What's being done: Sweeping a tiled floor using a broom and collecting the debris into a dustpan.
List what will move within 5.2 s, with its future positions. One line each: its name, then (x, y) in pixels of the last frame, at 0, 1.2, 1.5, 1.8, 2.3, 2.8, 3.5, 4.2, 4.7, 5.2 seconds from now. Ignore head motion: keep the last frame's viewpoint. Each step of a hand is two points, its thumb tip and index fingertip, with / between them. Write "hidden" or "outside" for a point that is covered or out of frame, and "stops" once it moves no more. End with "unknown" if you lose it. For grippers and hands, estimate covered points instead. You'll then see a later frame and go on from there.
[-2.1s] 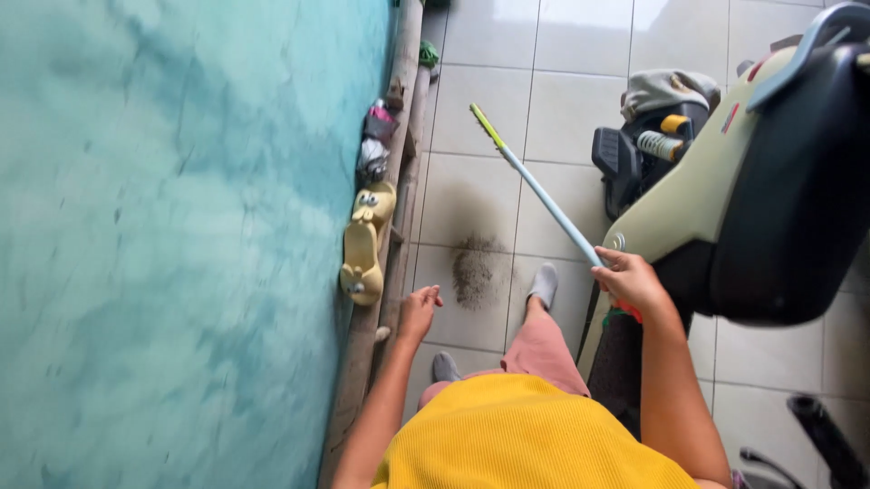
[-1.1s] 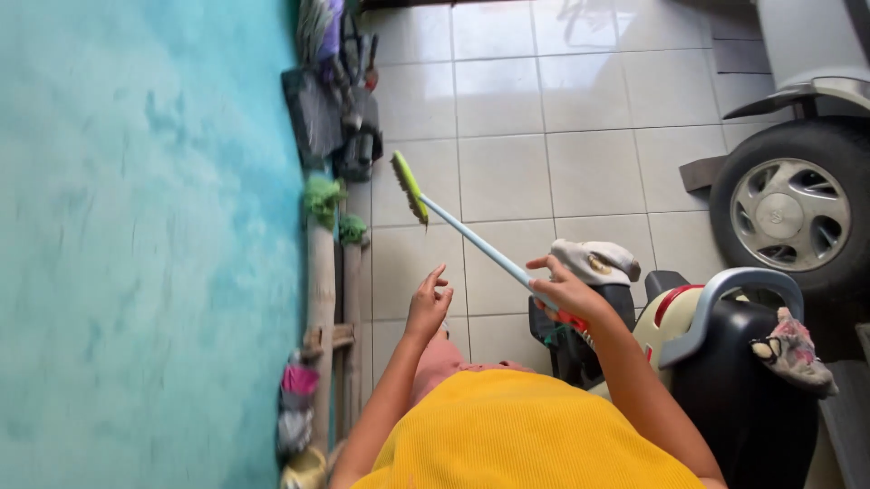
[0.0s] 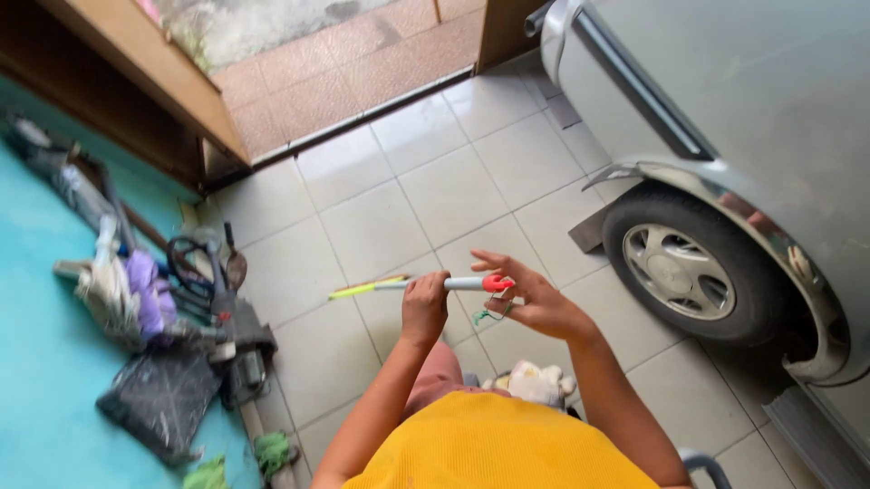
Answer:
broom with pale blue handle and yellow-green head: (419, 284) (700, 135) (723, 156) (737, 201) (839, 270) outside outside outside outside outside
left hand: (446, 288)/(447, 279) (672, 160)/(661, 157) (697, 169)/(692, 164) (718, 200)/(707, 183) (770, 275)/(762, 260) (839, 367)/(847, 379) outside outside outside outside
right hand: (487, 306)/(474, 251) (778, 83)/(766, 70) (764, 133)/(764, 125) (774, 182)/(772, 185) outside outside outside outside outside outside

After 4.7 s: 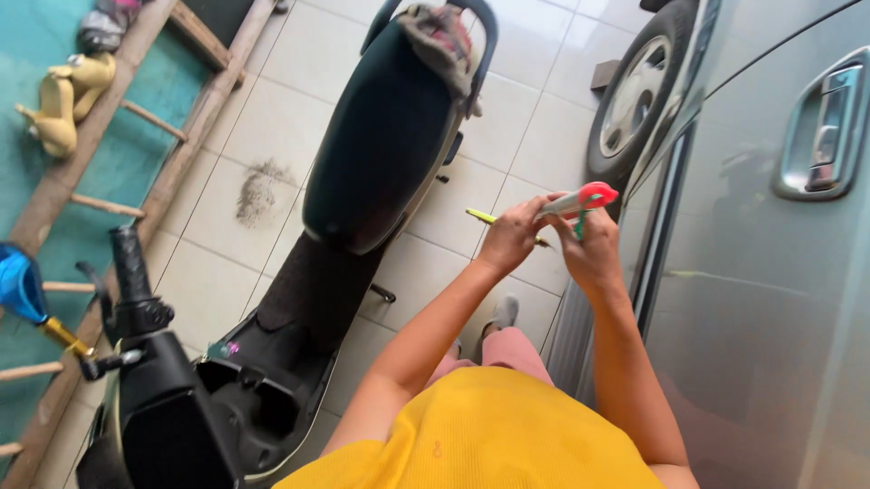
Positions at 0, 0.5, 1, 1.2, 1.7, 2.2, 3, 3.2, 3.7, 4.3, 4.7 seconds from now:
broom with pale blue handle and yellow-green head: (546, 211) (517, 277) (493, 332) (490, 356) (517, 440) outside outside outside outside outside outside
left hand: (551, 221)/(554, 207) (523, 288)/(517, 265) (499, 330)/(496, 315) (500, 351)/(496, 333) (519, 425)/(515, 396) (508, 467)/(499, 445) outside outside outside outside outside
right hand: (548, 217)/(554, 199) (527, 283)/(523, 266) (501, 343)/(494, 330) (489, 376)/(486, 363) (521, 481)/(526, 474) outside outside outside outside outside outside

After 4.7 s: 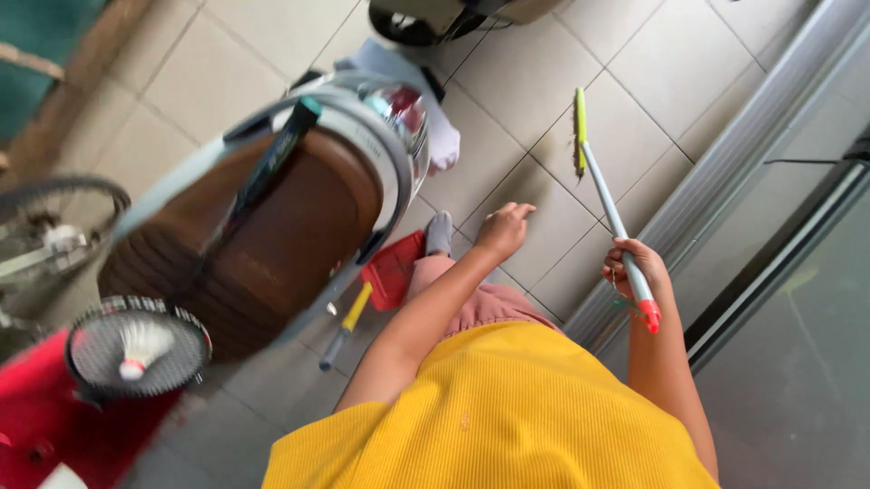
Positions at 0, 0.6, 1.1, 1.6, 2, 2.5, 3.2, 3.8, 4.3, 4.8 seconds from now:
broom with pale blue handle and yellow-green head: (608, 206) (596, 251) (610, 263) (575, 265) (504, 344) (484, 401) (429, 366) outside outside outside
red dustpan with long yellow handle: (390, 272) (390, 272) (390, 272) (393, 277) (397, 284) (401, 312) (348, 360) (319, 385) (263, 410) (235, 411)
left hand: (519, 220)/(533, 210) (527, 267)/(541, 250) (354, 331)/(342, 316) (340, 356)/(326, 338) (348, 359)/(345, 347) (339, 412)/(336, 403) (299, 461)/(293, 454) outside outside outside
right hand: (614, 241)/(619, 244) (623, 280)/(619, 279) (626, 299)/(623, 291) (584, 315)/(588, 307) (495, 399)/(503, 386) (473, 449)/(484, 429) (435, 411)/(440, 399) outside outside outside

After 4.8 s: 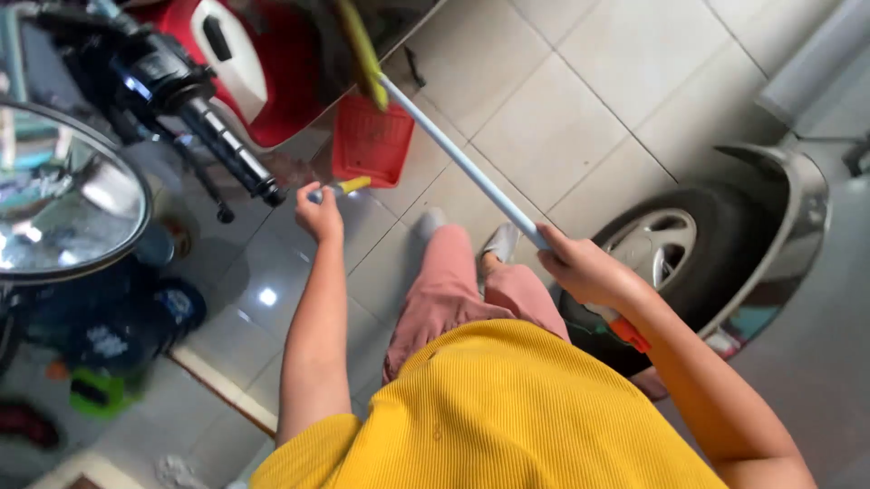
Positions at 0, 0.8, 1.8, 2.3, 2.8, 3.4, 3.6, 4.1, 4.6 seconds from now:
broom with pale blue handle and yellow-green head: (469, 168) (365, 161) (442, 196) (392, 168) (411, 216) (378, 228) (365, 218) (335, 214) (347, 236)
red dustpan with long yellow handle: (371, 143) (373, 153) (398, 144) (385, 168) (362, 167) (351, 171) (345, 170) (335, 172) (333, 179)
left hand: (325, 187)/(317, 184) (293, 175)/(287, 172) (358, 173)/(350, 168) (339, 199)/(332, 195) (319, 200)/(312, 199) (311, 197)/(303, 196) (306, 195)/(299, 196) (288, 188)/(281, 186) (292, 198)/(284, 196)
right hand: (544, 256)/(542, 244) (418, 270)/(413, 222) (499, 323)/(499, 264) (441, 242)/(438, 214) (472, 310)/(470, 279) (421, 306)/(423, 277) (398, 286)/(402, 260) (370, 308)/(376, 279) (384, 313)/(387, 286)

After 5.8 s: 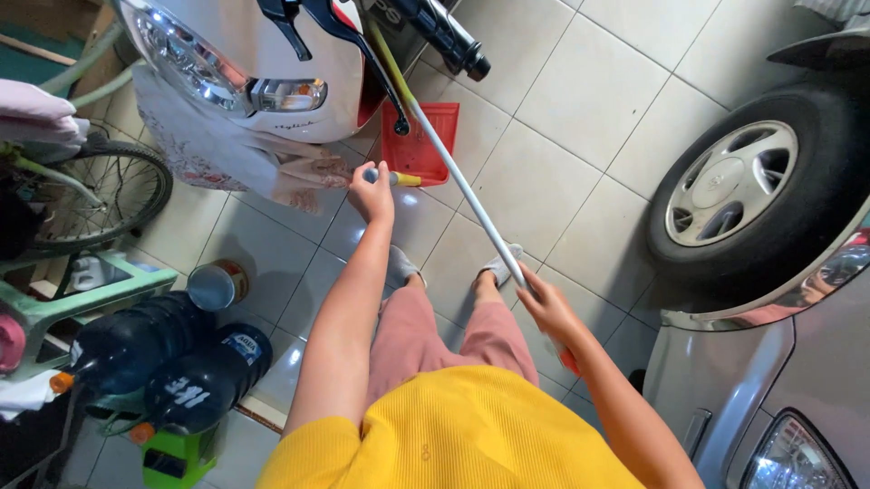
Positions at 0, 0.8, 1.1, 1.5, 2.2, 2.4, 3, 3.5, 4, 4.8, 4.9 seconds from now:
broom with pale blue handle and yellow-green head: (462, 183) (460, 173) (479, 184) (479, 172) (559, 132) (551, 127) (548, 133) (494, 175) (426, 186) (455, 152) (455, 141)
red dustpan with long yellow handle: (417, 147) (421, 142) (421, 140) (427, 142) (468, 126) (469, 128) (450, 149) (418, 190) (386, 211) (406, 205) (408, 204)
left hand: (383, 164)/(373, 164) (385, 164)/(374, 164) (386, 163)/(375, 163) (393, 161)/(382, 160) (423, 155)/(412, 153) (429, 153)/(417, 151) (417, 171)/(406, 168) (387, 228)/(377, 224) (360, 264)/(351, 258) (378, 258)/(369, 251) (381, 257)/(370, 250)
right hand: (519, 291)/(514, 264) (517, 279)/(511, 251) (539, 288)/(532, 256) (525, 258)/(520, 233) (599, 225)/(592, 179) (589, 219)/(583, 180) (594, 226)/(587, 184) (539, 252)/(528, 221) (464, 227)/(446, 206) (491, 200)/(479, 177) (487, 186)/(478, 165)

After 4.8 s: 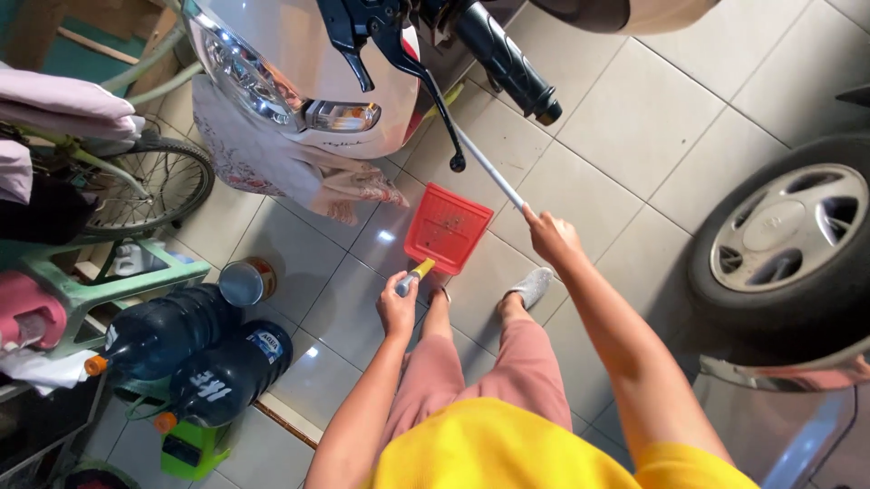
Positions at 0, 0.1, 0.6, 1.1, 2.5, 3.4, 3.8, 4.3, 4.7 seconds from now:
broom with pale blue handle and yellow-green head: (500, 181) (501, 169) (562, 225) (624, 106) (629, 200) (590, 239) (604, 247) (643, 268) (511, 322)
red dustpan with long yellow handle: (446, 231) (448, 230) (463, 227) (485, 201) (493, 196) (460, 236) (467, 235) (462, 273) (440, 331)
left hand: (414, 282)/(405, 274) (417, 282)/(407, 273) (433, 269)/(425, 261) (447, 251)/(439, 243) (447, 254)/(438, 246) (394, 286)/(386, 277) (405, 297)/(397, 289) (401, 335)/(393, 328) (376, 380)/(369, 372)
right hand: (534, 232)/(523, 207) (529, 216)/(521, 194) (611, 304)/(603, 273) (628, 170)/(615, 166) (676, 298)/(682, 315) (618, 309)/(622, 319) (633, 332)/(632, 335) (662, 335)/(660, 342) (534, 387)/(535, 375)

